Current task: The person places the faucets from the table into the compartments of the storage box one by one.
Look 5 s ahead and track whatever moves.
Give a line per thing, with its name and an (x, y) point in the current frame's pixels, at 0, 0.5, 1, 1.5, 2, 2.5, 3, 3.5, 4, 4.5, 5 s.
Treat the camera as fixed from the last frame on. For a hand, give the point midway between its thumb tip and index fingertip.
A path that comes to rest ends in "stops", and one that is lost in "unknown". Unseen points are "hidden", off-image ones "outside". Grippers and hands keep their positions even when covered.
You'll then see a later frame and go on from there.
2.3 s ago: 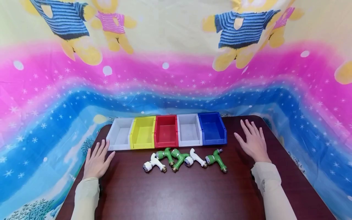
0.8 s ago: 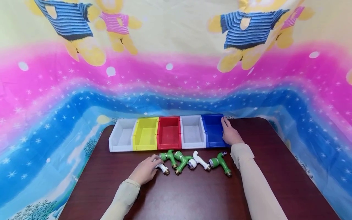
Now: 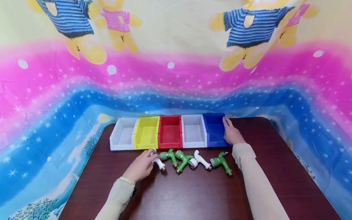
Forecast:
white faucet: (156, 160) (147, 146) (139, 135) (130, 133) (127, 132) (124, 129) (122, 127) (124, 128) (126, 130) (126, 131) (128, 132)
left hand: (158, 161) (150, 149) (141, 137) (132, 133) (128, 132) (124, 130) (122, 128) (124, 129) (127, 132) stops

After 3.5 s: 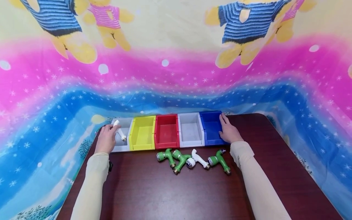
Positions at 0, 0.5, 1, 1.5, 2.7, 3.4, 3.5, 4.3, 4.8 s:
white faucet: (118, 130) (121, 131) (121, 132) (123, 133) (124, 132) stops
left hand: (119, 130) (121, 133) (122, 134) (123, 135) (126, 134) stops

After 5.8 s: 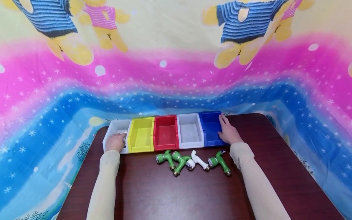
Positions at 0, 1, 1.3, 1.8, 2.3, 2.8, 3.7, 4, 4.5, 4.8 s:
green faucet: (166, 157) (166, 157) (166, 157) (166, 157) (166, 157) (168, 157) (166, 161) (165, 162) (162, 152) (160, 148)
left hand: (126, 137) (126, 138) (126, 139) (126, 126) (158, 147) (170, 162) (167, 165) (167, 165) (165, 157) (162, 153)

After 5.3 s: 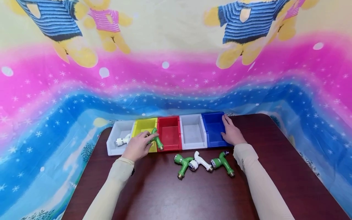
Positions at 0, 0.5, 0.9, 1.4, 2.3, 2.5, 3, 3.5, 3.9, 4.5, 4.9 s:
green faucet: (155, 137) (148, 132) (146, 131) (146, 134) (147, 135) (147, 136) (148, 136) (148, 137) stops
left hand: (157, 141) (150, 134) (147, 133) (147, 135) (149, 137) stops

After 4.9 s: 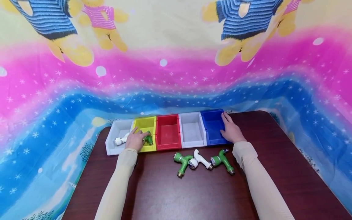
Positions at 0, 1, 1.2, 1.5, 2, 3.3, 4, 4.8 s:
green faucet: (184, 161) (184, 161) (184, 161) (184, 161) (184, 161) (185, 162) (179, 161) (170, 137)
left hand: (149, 139) (149, 139) (149, 139) (150, 139) (150, 137) (187, 163) (181, 163) (173, 139)

